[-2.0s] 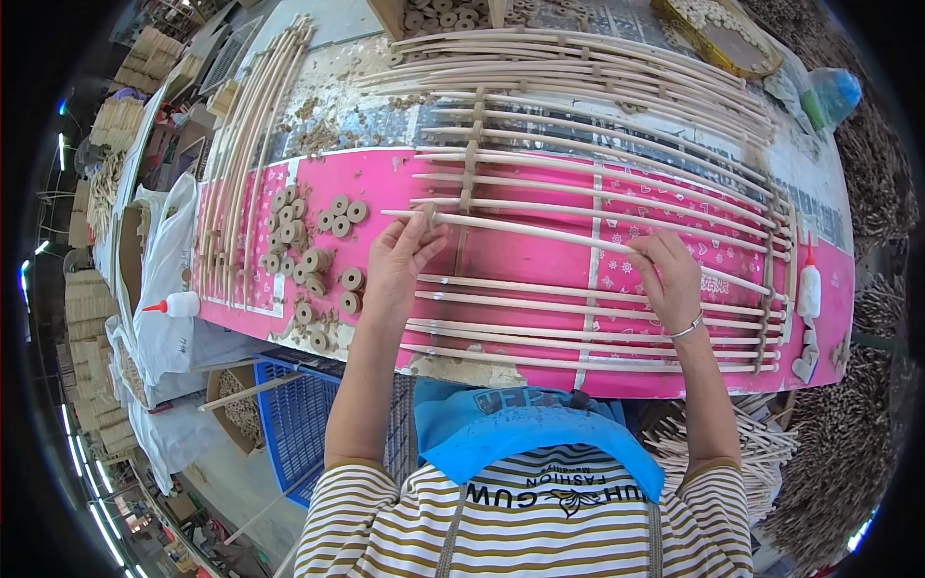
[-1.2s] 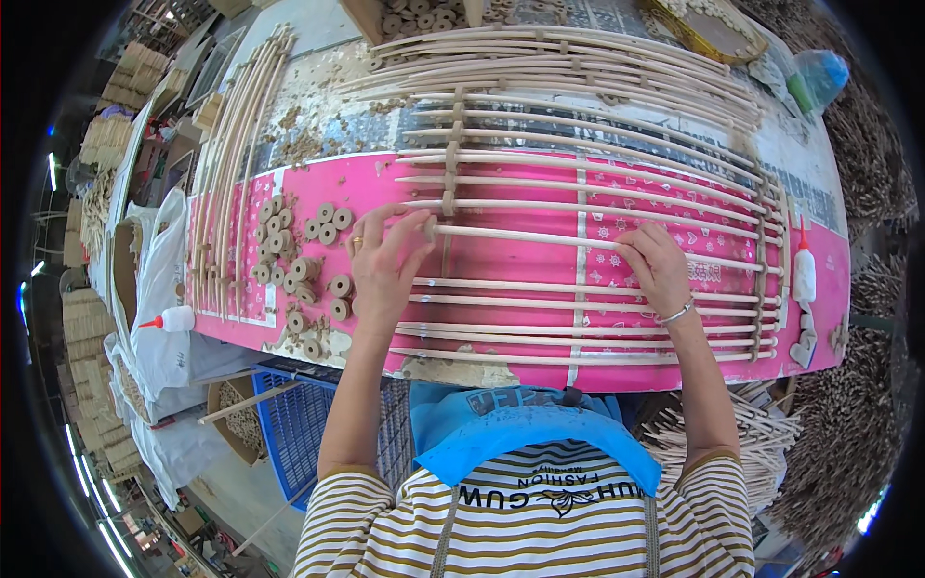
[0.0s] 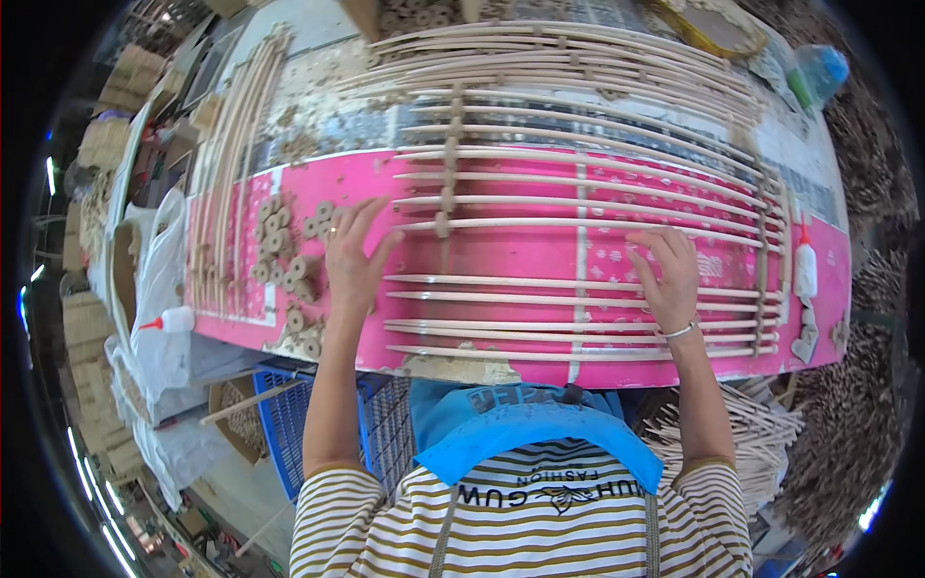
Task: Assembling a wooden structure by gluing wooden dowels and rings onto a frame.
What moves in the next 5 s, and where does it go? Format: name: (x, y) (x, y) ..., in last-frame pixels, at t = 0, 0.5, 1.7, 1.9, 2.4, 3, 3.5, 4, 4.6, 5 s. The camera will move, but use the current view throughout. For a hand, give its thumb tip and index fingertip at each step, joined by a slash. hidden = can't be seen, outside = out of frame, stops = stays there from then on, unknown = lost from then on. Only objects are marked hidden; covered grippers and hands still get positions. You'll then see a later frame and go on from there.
long wooden dowel: (582, 223) (610, 225) (509, 231) (500, 229) (501, 230) (585, 230) (595, 226) (578, 231) stops
white glue bottle with red nozzle: (805, 267) (805, 267) (540, 257) (522, 256) (511, 260) (663, 228) (788, 258) (797, 267) stops
brown wooden ring: (442, 224) (426, 227) (417, 236) (418, 238) (416, 239) (409, 245) (406, 241) (417, 245) (430, 235) (436, 230)
left hand: (396, 234)/(383, 199) (423, 240)/(419, 211) (421, 251)/(416, 218) (420, 252)/(416, 220) (422, 253)/(417, 220) (399, 263)/(401, 228) (394, 261)/(396, 225) (412, 261)/(410, 225) (432, 256)/(428, 218) (434, 247)/(430, 215)
right hand: (634, 254)/(635, 239) (719, 229)/(730, 214) (561, 282)/(562, 227) (549, 280)/(545, 226) (537, 281)/(535, 233) (653, 262)/(678, 213) (783, 260)/(801, 262) (623, 244)/(625, 223) (617, 238)/(620, 227) (612, 237)/(618, 230)

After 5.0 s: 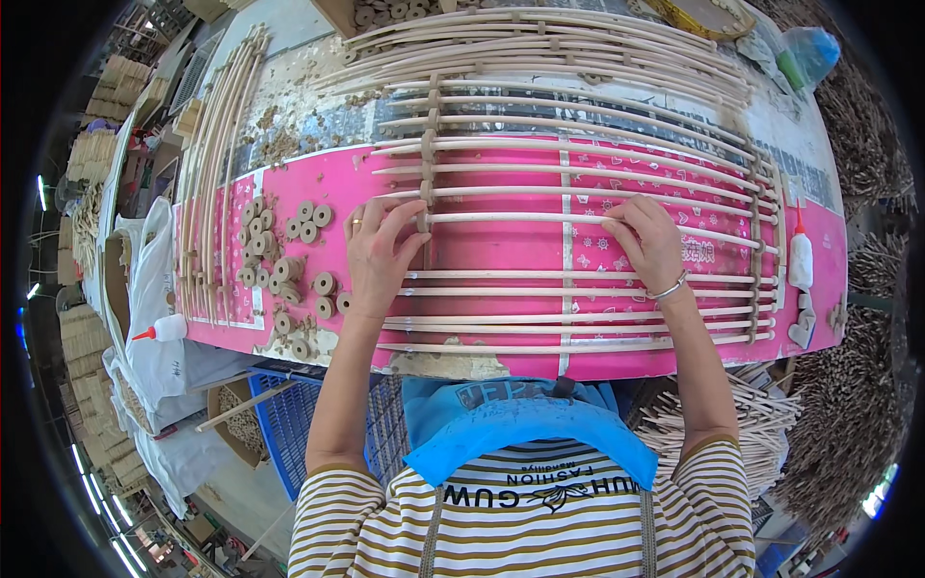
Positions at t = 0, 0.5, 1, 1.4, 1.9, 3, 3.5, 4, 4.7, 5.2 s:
long wooden dowel: (578, 275) (578, 275) (578, 275) (575, 268) (575, 247) (561, 245) (571, 237) stops
brown wooden ring: hidden hidden hidden (319, 214) (343, 235) (372, 253) (413, 245) stops
left hand: (425, 237)/(421, 204) (415, 232)/(415, 202) (348, 214)/(333, 189) (327, 224)/(318, 196) (340, 242)/(348, 226) (363, 261)/(369, 246) (357, 262)/(347, 250) (417, 260)/(413, 231) (319, 236)/(303, 215) (317, 232)/(295, 216)
right hand: (608, 224)/(615, 216) (596, 218)/(605, 212) (636, 248)/(640, 235) (612, 275)/(615, 263) (622, 259)/(623, 253) (591, 252)/(598, 245) (608, 246)/(614, 234) (612, 246)/(618, 238) (614, 285)/(618, 265) (604, 286)/(605, 276)

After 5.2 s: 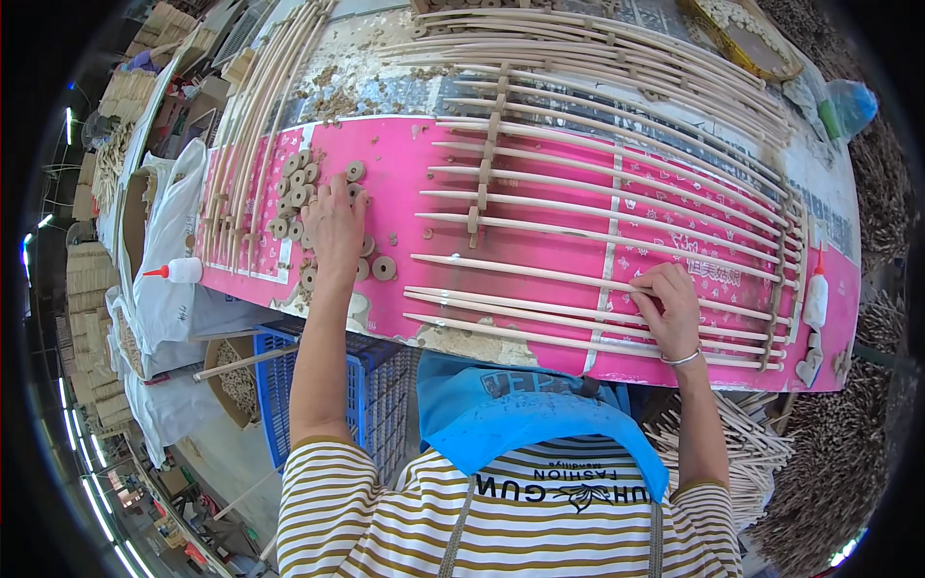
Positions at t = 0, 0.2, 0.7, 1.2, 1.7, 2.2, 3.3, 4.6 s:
long wooden dowel: (608, 283) (609, 277) (611, 267) (610, 268) (611, 275) (611, 270) stops
brown wooden ring: (354, 192) (351, 191) (404, 223) (433, 235) (457, 246) (457, 246) hidden (466, 244)
left hand: (361, 196)/(342, 176) (362, 194)/(348, 173) (395, 225)/(406, 208) (430, 235)/(386, 193) (456, 250)/(405, 194) (455, 262)/(460, 229) (526, 267)/(553, 235) (587, 267)/(598, 255)
right hand: (637, 294)/(641, 284) (641, 290)/(646, 281) (648, 283)/(650, 274) (646, 282)/(647, 272) (637, 285)/(645, 278) (636, 281)/(642, 272) (622, 274)/(627, 259) (670, 325)/(674, 314)

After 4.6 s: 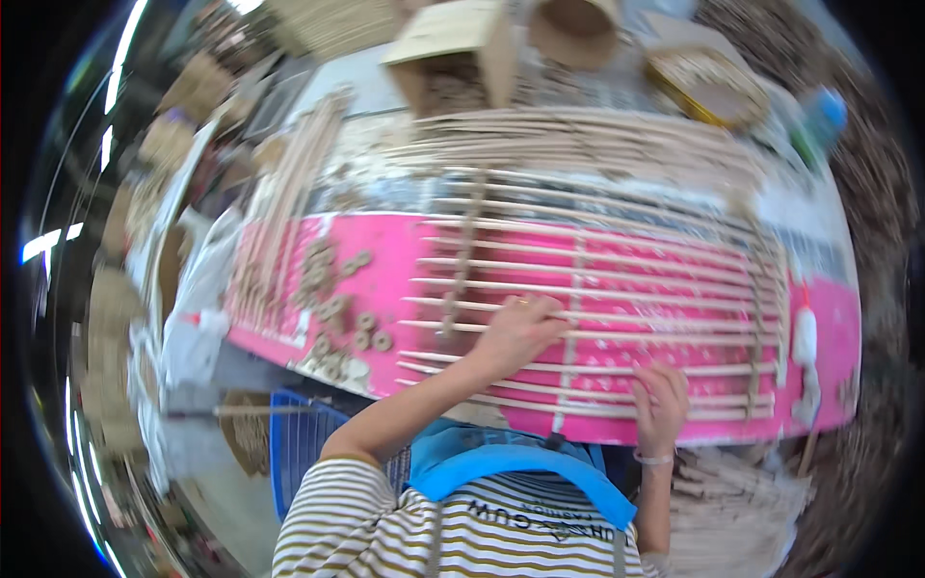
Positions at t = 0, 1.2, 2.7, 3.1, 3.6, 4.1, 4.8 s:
left hand: (555, 340)/(565, 328) (314, 224)/(308, 223) (337, 253)/(325, 233) (343, 287)/(335, 274) (288, 309)/(287, 299) (357, 318)/(351, 296) (306, 319)/(291, 298)
right hand: (636, 384)/(639, 373) (578, 376)/(577, 365) (584, 372)/(580, 363) (580, 368)/(576, 358) (604, 362)/(602, 352) stops

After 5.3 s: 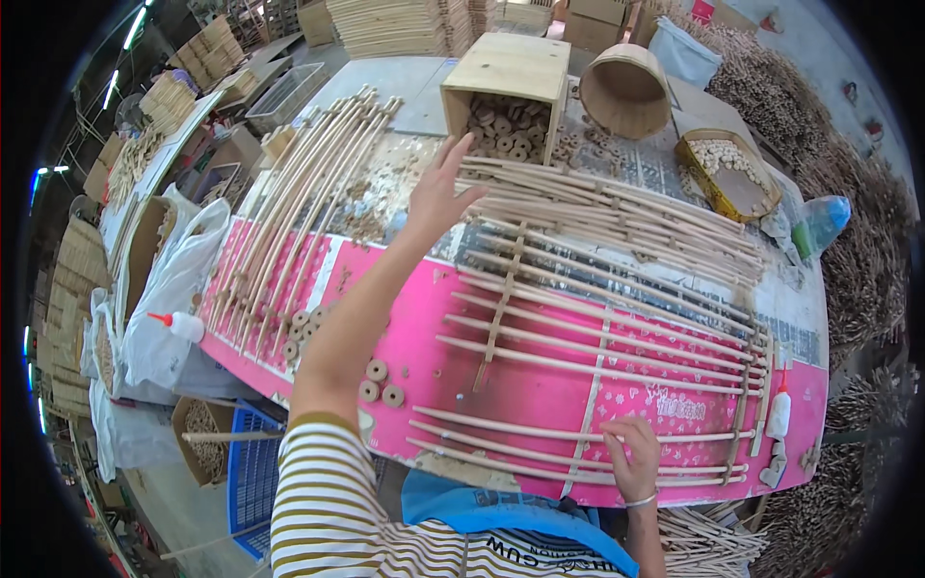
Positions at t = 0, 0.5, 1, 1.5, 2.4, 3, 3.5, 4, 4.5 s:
handful of brown wooden rings: hidden hidden hidden (495, 126) (496, 122) (498, 121) (474, 146) (316, 329) (315, 333)
left hand: (485, 190)/(467, 136) (518, 143)/(503, 120) (518, 142)/(504, 125) (528, 145)/(504, 129) (530, 134)/(511, 118) (509, 119)/(508, 124) (480, 155)/(472, 148) (328, 342)/(318, 324) (317, 390)/(281, 369)
right hand: (608, 437)/(607, 429) (621, 436)/(620, 427) (622, 428)/(622, 420) (624, 418)/(622, 410) (621, 413)/(617, 404) (624, 410)/(622, 404) (629, 424)/(627, 416) (599, 432)/(595, 425) (598, 442)/(592, 437)

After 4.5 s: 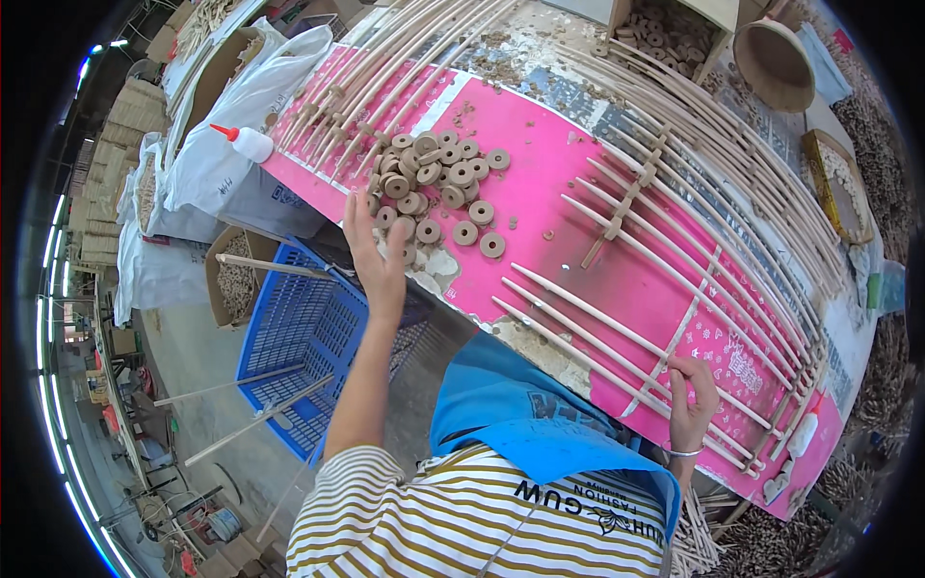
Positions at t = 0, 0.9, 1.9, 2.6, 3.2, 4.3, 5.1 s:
long wooden dowel: (663, 354) (664, 354) (679, 347) (662, 339) (682, 333) (632, 293) (670, 329)
white glue bottle with red nozzle: (804, 432) (804, 432) (804, 432) (798, 430) (730, 356) (676, 330) (810, 429)
brown wooden ring: hidden (464, 235) (522, 250) (508, 225) (537, 237) (554, 241) (529, 226)
left hand: (401, 221)/(364, 190) (465, 237)/(466, 223) (524, 242)/(532, 234) (500, 205)/(517, 197) (544, 223)/(555, 216) (561, 228)/(571, 219) (532, 218)/(539, 203)
right hand: (676, 371)/(673, 363) (668, 363)/(673, 354) (688, 356)/(690, 350) (793, 430)/(805, 444) (711, 385)/(748, 344) (661, 359)/(684, 318) (804, 411)/(818, 417)

